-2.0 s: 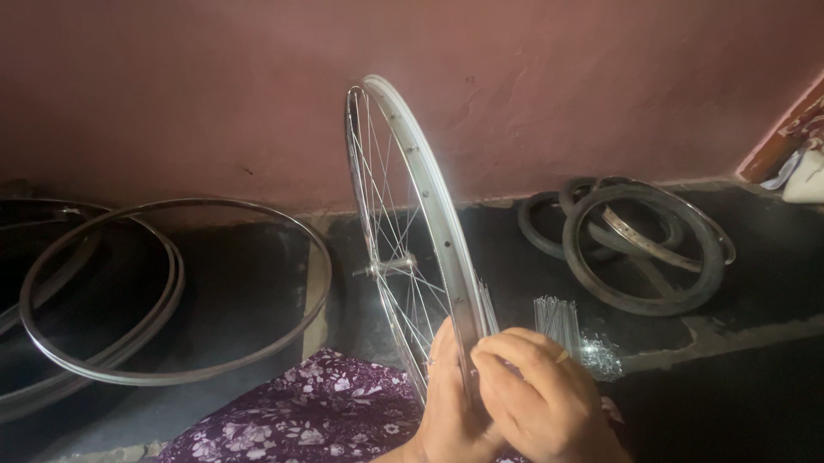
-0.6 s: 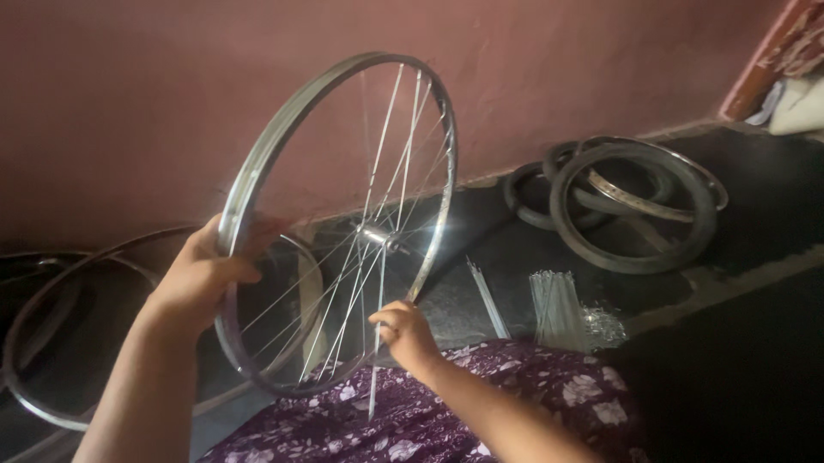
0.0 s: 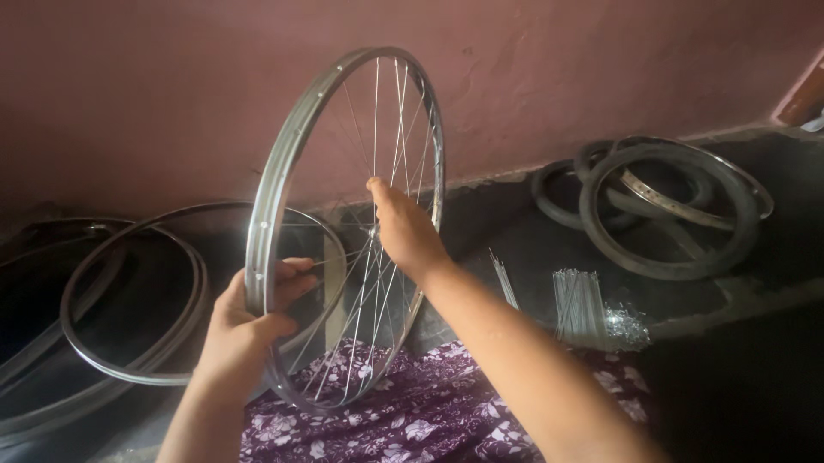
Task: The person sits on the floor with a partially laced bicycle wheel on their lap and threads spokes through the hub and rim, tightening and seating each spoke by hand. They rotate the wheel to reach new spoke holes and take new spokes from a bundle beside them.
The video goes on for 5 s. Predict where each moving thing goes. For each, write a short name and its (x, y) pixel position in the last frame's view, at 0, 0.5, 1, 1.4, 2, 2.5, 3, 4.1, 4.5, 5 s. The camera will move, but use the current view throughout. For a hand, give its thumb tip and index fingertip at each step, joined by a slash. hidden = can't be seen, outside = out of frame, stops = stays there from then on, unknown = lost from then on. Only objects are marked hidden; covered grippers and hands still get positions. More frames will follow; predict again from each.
partially laced bicycle wheel: (360, 229) (361, 243) (348, 236) (326, 246) (340, 245) (344, 235) (346, 233) (344, 236) (386, 244) (379, 259)
thin steel spoke: (375, 219) (376, 221) (354, 227) (316, 257) (311, 246) hidden hidden hidden hidden hidden
left hand: (288, 328)/(291, 269) (284, 373)/(294, 310) (330, 394)/(275, 326) (279, 212)/(299, 172) (290, 345)/(283, 262) (251, 292)/(267, 217) (253, 289)/(268, 208) (271, 305)/(291, 228) (435, 333)/(430, 272) (476, 344)/(454, 294)
right hand: (381, 203)/(371, 184) (385, 199)/(395, 208) (359, 213)/(350, 215) (336, 234)/(328, 234) (376, 276)/(370, 260) (613, 342)/(623, 333) (627, 338)/(633, 343) (615, 340)/(630, 344) (533, 395)/(527, 389) (479, 448)/(479, 443)

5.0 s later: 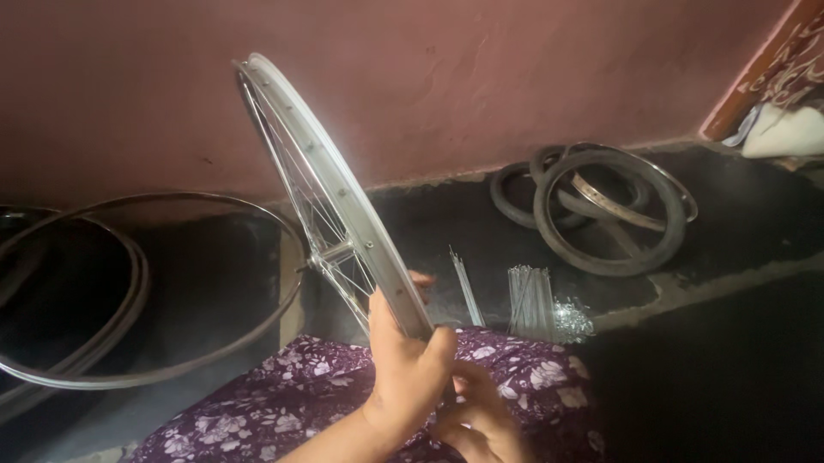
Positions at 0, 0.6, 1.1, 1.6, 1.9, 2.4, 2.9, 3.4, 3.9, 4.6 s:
partially laced bicycle wheel: (350, 251) (364, 248) (375, 246) (383, 247) (368, 248) (358, 250) stops
small metal spoke nipple: hidden hidden hidden hidden hidden (463, 283) (440, 267) hidden hidden hidden
left hand: (443, 333)/(423, 285) (429, 312)/(436, 314) (427, 311)/(432, 315) (439, 320)/(441, 331) (435, 311)/(437, 324) (431, 297)/(439, 295) (432, 280)/(443, 275) (436, 278)/(444, 276) (431, 280)/(441, 266) (435, 273)/(454, 271)
right hand: (443, 433)/(445, 428) (432, 439)/(432, 434) (440, 453)/(441, 449) (460, 456)/(462, 454) (518, 380)/(510, 373) (475, 295)/(472, 278) (456, 280)/(449, 261) (462, 282)/(456, 268) (462, 297)/(447, 273) (467, 299)/(452, 275)

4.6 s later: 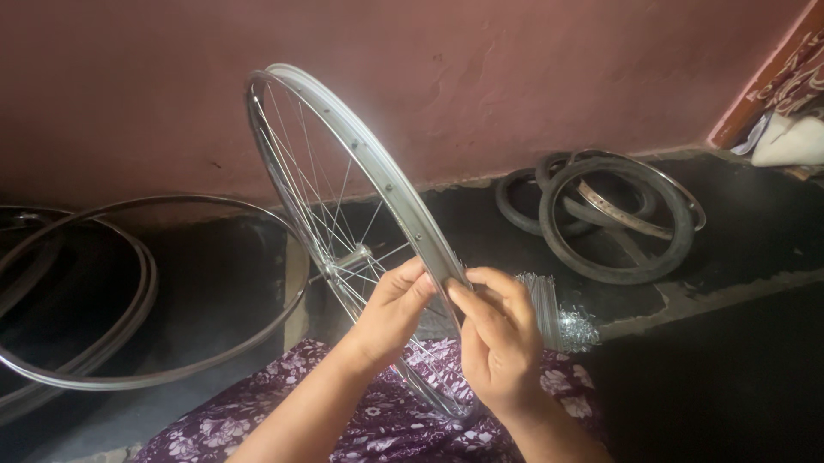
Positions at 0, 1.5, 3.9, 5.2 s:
partially laced bicycle wheel: (360, 253) (367, 242) (348, 207) (343, 230)
left hand: (439, 279)/(458, 277) (335, 250)/(349, 240) (371, 95)/(341, 80) (376, 125)/(359, 91)
right hand: (470, 305)/(455, 282) (417, 344)/(435, 302) (485, 327)/(486, 326) outside

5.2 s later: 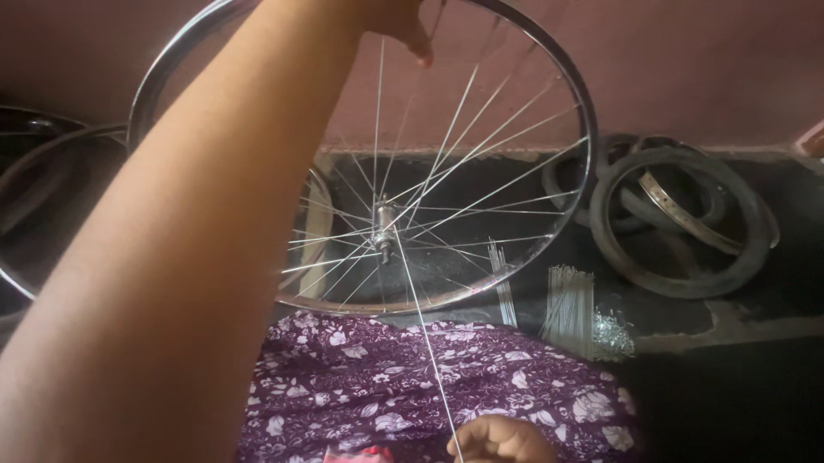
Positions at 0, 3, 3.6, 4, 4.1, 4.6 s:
partially laced bicycle wheel: (376, 186) (365, 184) (361, 201) (373, 205) stops
thin steel spoke: hidden hidden (416, 352) (412, 353) (412, 335) (414, 320)
left hand: (432, 68)/(419, 23) (404, 57)/outside (412, 78)/(391, 21) (429, 87)/(421, 29) (434, 88)/(427, 32) (439, 86)/(432, 32)
right hand: (469, 462)/(458, 447) (528, 291)/(527, 292) (434, 417)/(433, 416) (416, 378)/(415, 383) (417, 361)/(416, 365) (421, 340)/(418, 344)

